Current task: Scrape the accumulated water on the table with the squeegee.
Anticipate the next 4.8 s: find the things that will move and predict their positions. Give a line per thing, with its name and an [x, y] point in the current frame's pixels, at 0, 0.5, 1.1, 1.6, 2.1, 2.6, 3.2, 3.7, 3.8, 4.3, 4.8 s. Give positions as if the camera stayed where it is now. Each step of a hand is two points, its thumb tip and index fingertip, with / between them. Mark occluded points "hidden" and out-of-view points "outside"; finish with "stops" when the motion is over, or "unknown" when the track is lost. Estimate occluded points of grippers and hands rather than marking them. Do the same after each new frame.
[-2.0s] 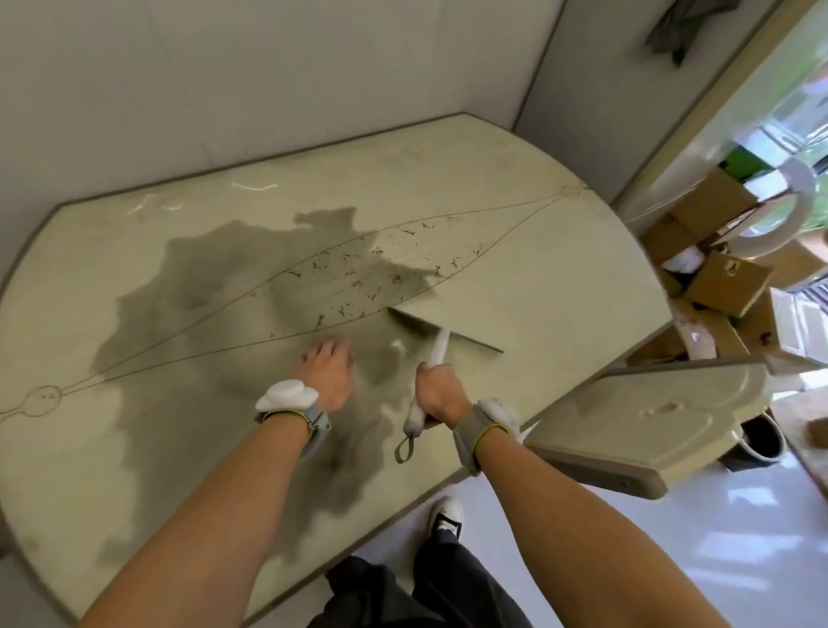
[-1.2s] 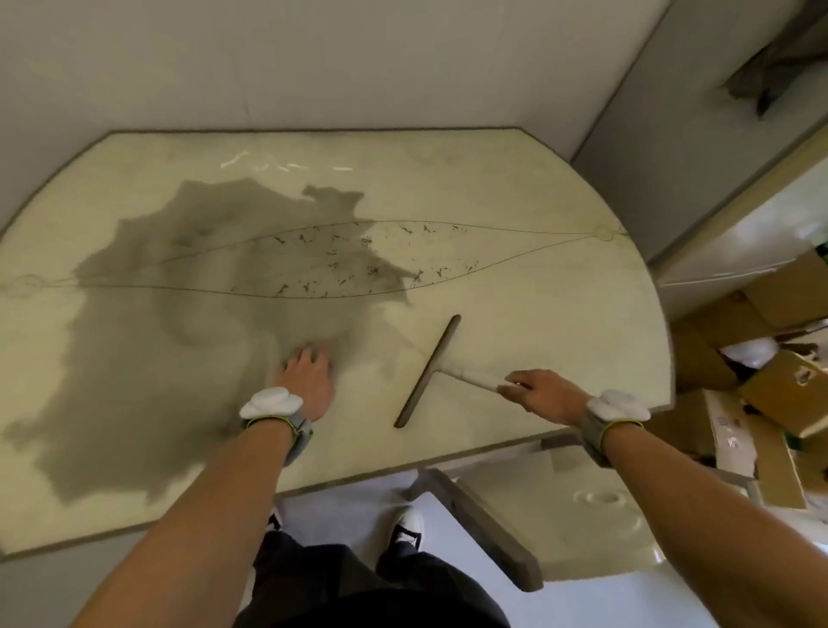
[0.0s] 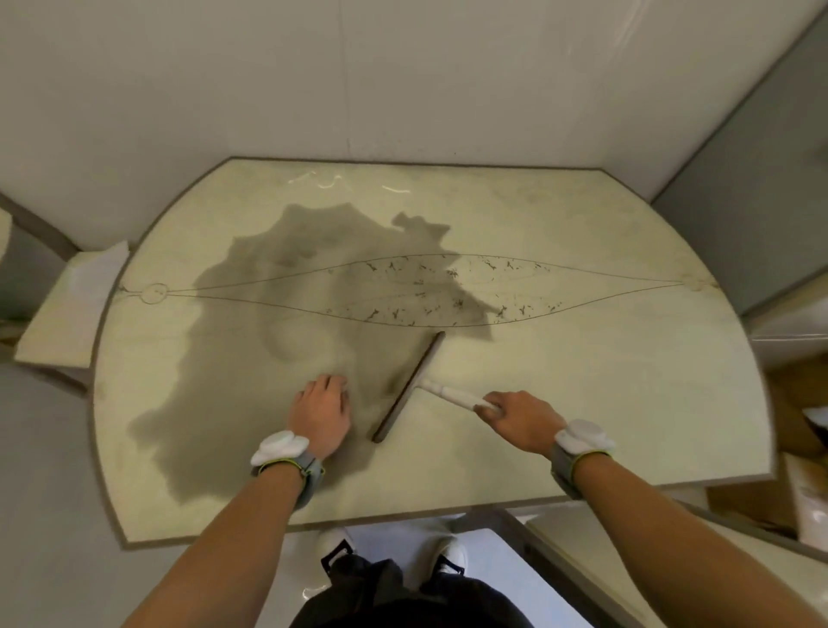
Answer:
white-handled squeegee: [445, 392] [570, 390] [487, 335] [513, 311] [489, 321] [464, 331] [466, 269] [485, 209] [480, 202] [453, 246] [432, 260]
left hand: [343, 396]/[342, 386] [429, 371]/[424, 347] [411, 358]/[394, 334] [402, 338]/[387, 320] [385, 329]/[368, 316] [383, 322]/[369, 309] [380, 302]/[364, 292] [387, 287]/[372, 281] [385, 285]/[369, 274] [379, 288]/[363, 273] [368, 297]/[351, 283]
right hand: [476, 405]/[487, 417] [606, 407]/[612, 422] [516, 333]/[527, 344] [541, 305]/[548, 313] [521, 312]/[526, 316] [496, 325]/[504, 330] [491, 256]/[504, 261] [507, 221]/[510, 232] [489, 211]/[491, 226] [449, 259]/[453, 271] [430, 281]/[430, 291]

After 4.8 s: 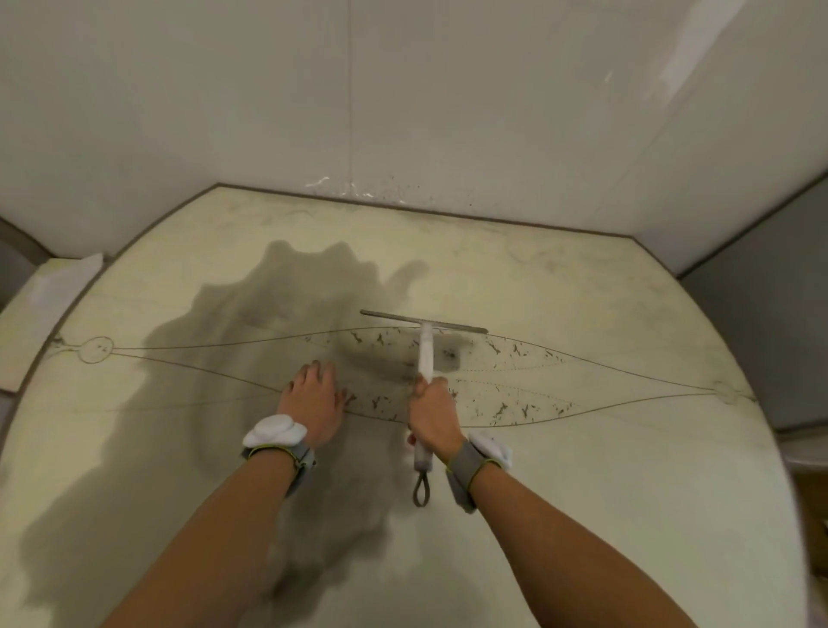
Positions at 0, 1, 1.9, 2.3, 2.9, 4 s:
white-handled squeegee: [426, 356] [414, 310] [387, 272] [376, 317] [304, 246] [435, 266]
left hand: [344, 387]/[329, 363] [332, 362]/[317, 337] [298, 369]/[285, 349] [291, 383]/[275, 364] [267, 372]/[248, 350] [321, 385]/[308, 362]
right hand: [419, 383]/[418, 394] [409, 335]/[409, 348] [386, 291]/[390, 310] [378, 345]/[382, 363] [304, 255]/[309, 275] [436, 274]/[437, 297]

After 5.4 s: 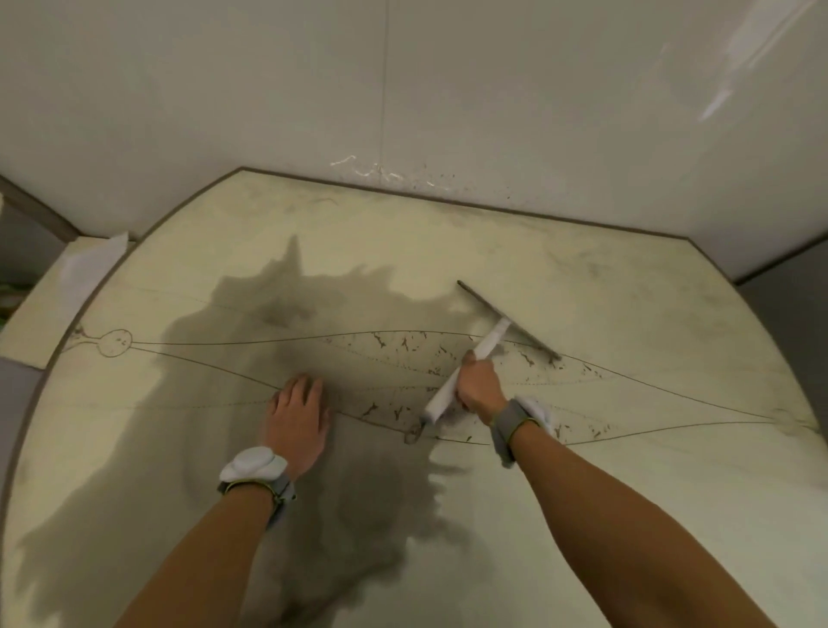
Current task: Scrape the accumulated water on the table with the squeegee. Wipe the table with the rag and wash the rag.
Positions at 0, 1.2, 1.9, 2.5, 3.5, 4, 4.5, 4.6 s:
white-handled squeegee: [486, 346] [532, 497] outside outside stops
left hand: [327, 410]/[314, 390] [340, 517]/[342, 472] outside/[530, 611] outside unknown
right hand: [467, 352]/[465, 374] [529, 572]/[524, 586] outside unknown

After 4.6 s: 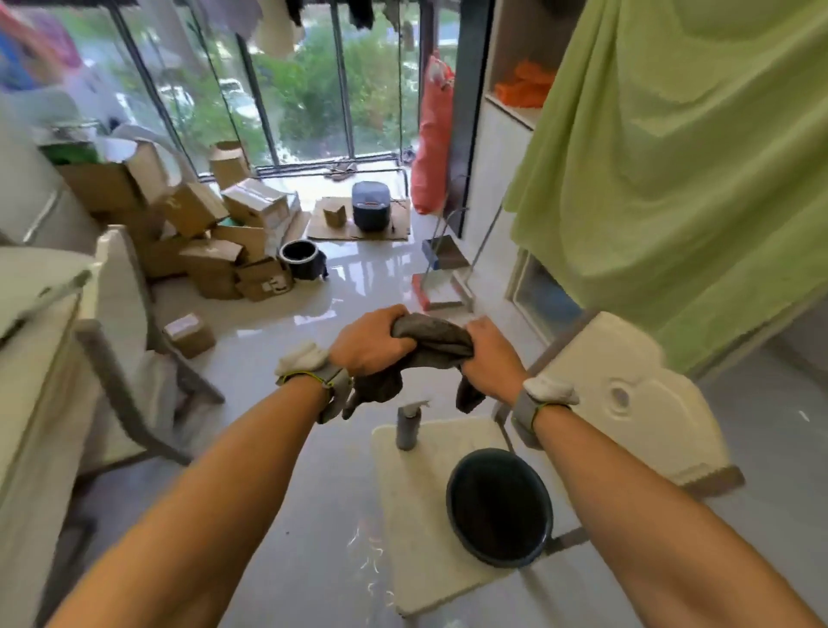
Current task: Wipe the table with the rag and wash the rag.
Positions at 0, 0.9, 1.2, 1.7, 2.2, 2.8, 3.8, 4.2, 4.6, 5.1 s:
dark grey rag: [427, 342] outside outside outside outside outside outside outside outside outside
left hand: [413, 342]/[414, 331] outside outside outside outside outside outside outside outside outside
right hand: [461, 354]/[460, 348] outside outside outside outside outside outside outside outside outside

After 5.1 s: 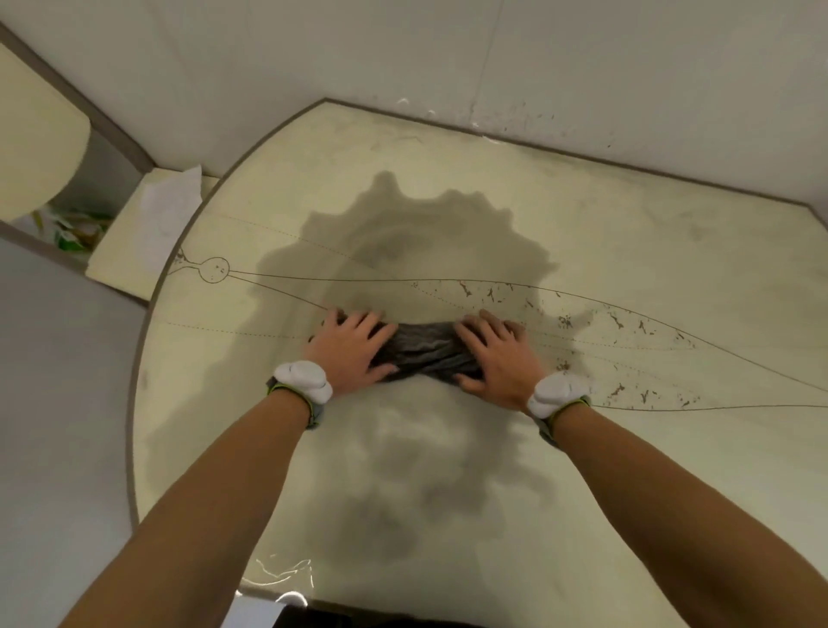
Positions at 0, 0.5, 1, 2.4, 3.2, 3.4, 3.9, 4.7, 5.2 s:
dark grey rag: [422, 350] [404, 349] [418, 340] [429, 367] [394, 447] outside outside outside outside
left hand: [388, 362]/[382, 329] [362, 361]/[371, 318] [396, 338]/[400, 310] [459, 359]/[489, 307] [402, 420]/[441, 398] outside outside outside outside
right hand: [456, 374]/[462, 328] [464, 362]/[464, 336] [460, 332]/[471, 336] [354, 391]/[363, 381] [346, 470]/[367, 463] [392, 605]/[454, 584] outside outside outside

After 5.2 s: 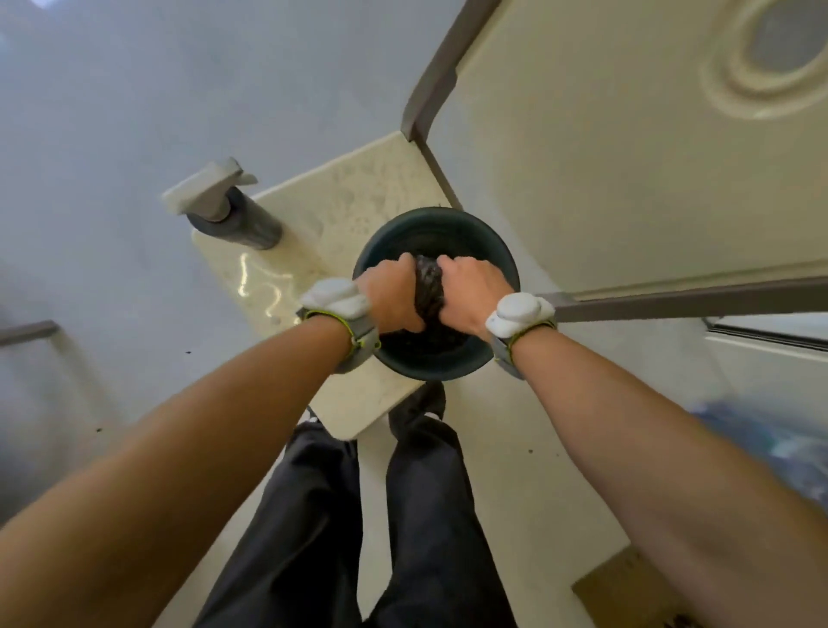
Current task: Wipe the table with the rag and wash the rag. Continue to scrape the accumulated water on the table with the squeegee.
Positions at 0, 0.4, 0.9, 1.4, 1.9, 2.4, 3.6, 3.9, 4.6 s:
dark grey rag: [428, 289] [443, 284] [440, 291] [432, 291] [432, 294] [439, 292] [303, 422] outside hidden
left hand: [420, 321]/[406, 280] [438, 309]/[432, 266] [467, 310]/[453, 308] [422, 301]/[421, 273] [447, 305]/[441, 315] [457, 323]/[434, 311] [282, 502]/[240, 430] outside unknown
right hand: [445, 299]/[442, 271] [453, 305]/[444, 261] [458, 297]/[445, 247] [439, 309]/[444, 302] [458, 330]/[455, 260] [460, 288]/[456, 265] [376, 388]/[370, 321] outside unknown

